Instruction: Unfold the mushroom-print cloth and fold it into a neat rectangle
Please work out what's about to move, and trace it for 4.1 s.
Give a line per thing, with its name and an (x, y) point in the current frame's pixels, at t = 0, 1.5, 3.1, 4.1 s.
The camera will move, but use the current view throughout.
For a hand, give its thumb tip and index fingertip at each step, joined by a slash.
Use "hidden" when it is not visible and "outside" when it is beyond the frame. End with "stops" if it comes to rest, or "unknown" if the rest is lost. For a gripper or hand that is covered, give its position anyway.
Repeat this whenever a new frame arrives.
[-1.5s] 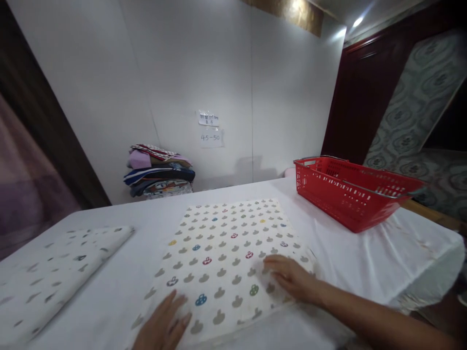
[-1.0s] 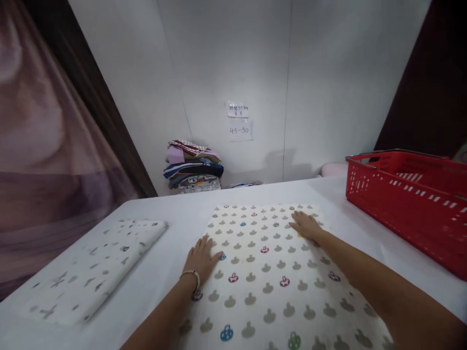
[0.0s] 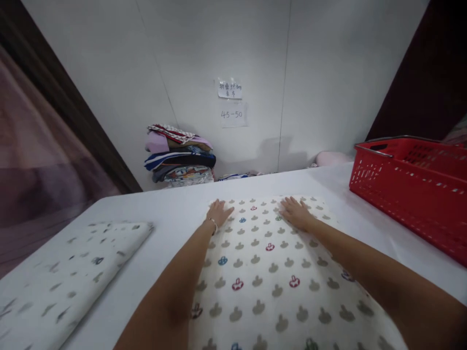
white mushroom-print cloth: (271, 272) (271, 272) (266, 269) (243, 291)
left hand: (232, 210)/(224, 203) outside/(236, 317) outside/(382, 319) outside
right hand: (281, 212)/(281, 204) (366, 266)/(360, 244) (321, 199)/(324, 192) (214, 202)/(220, 186)

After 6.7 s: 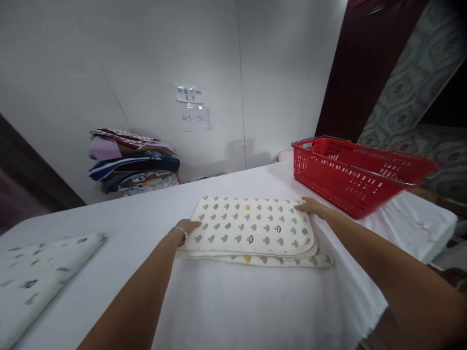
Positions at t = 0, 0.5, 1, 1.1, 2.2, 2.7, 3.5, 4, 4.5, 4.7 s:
white mushroom-print cloth: (252, 229) (234, 236) (220, 235) stops
right hand: (294, 206)/(299, 200) (278, 195)/(280, 191) (274, 199)/(276, 193) (279, 202)/(278, 197) (260, 244)/(256, 247) (262, 240)/(256, 241) (261, 242)/(257, 245) (263, 241)/(260, 243) (264, 245)/(259, 247) (262, 245)/(258, 248)

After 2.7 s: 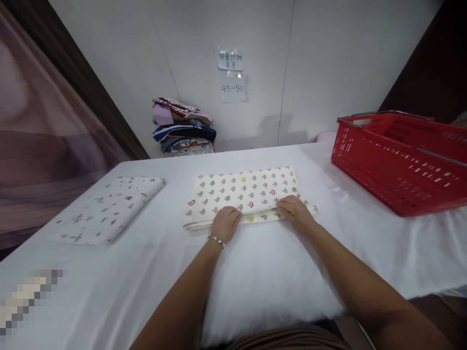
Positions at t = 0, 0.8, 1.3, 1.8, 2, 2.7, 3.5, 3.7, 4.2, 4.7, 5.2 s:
right hand: (280, 207)/(274, 207) (278, 210)/(274, 212) (281, 209)/(278, 211) (281, 212)/(276, 213) (279, 212)/(275, 214) (278, 210)/(274, 213) (281, 211)/(272, 208) (281, 208)/(273, 206) (282, 214)/(276, 214) stops

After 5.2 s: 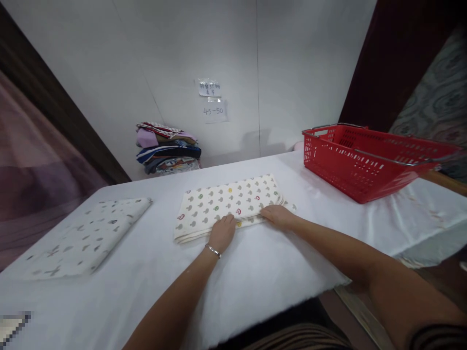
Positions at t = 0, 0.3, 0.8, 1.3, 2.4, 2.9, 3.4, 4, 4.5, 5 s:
white mushroom-print cloth: (231, 205) (229, 204) (228, 205) (234, 205) (243, 206) (242, 205) (235, 197) (234, 197) (239, 203) (237, 204)
left hand: (231, 224)/(235, 224) (232, 220)/(232, 222) (233, 222)/(234, 223) (244, 224)/(247, 223) (188, 227)/(195, 225) (184, 201)/(189, 201) (186, 148)/(188, 147) (180, 170)/(185, 168) (183, 235)/(193, 232) (187, 236)/(193, 233)
right hand: (266, 217)/(265, 219) (265, 216)/(258, 214) (266, 214)/(258, 209) (284, 210)/(278, 208) (290, 210)/(282, 206) (283, 184)/(280, 189) (262, 140)/(259, 142) (273, 157)/(269, 157) (289, 207)/(282, 206) (288, 212)/(282, 210)

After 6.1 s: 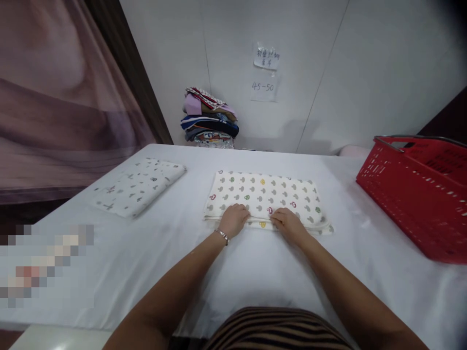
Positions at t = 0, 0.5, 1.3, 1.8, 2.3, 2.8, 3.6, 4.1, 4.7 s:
right hand: (273, 219)/(269, 221) (273, 221)/(269, 221) (273, 220)/(269, 221) (273, 220)/(268, 219) (276, 221)/(271, 223) (275, 221)/(270, 218) (273, 223)/(269, 221) (277, 223)/(271, 221) (284, 230)/(276, 226)

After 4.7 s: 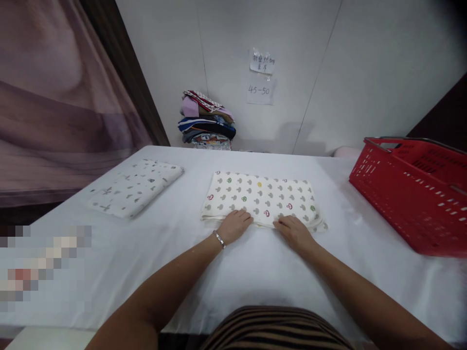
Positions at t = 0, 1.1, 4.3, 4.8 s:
white mushroom-print cloth: (262, 200) (265, 201) (245, 203) (252, 204)
left hand: (246, 222)/(251, 222) (203, 204)/(208, 199) (204, 220)/(210, 218) (202, 216)/(206, 209)
right hand: (280, 228)/(272, 224) (316, 229)/(306, 220) unknown

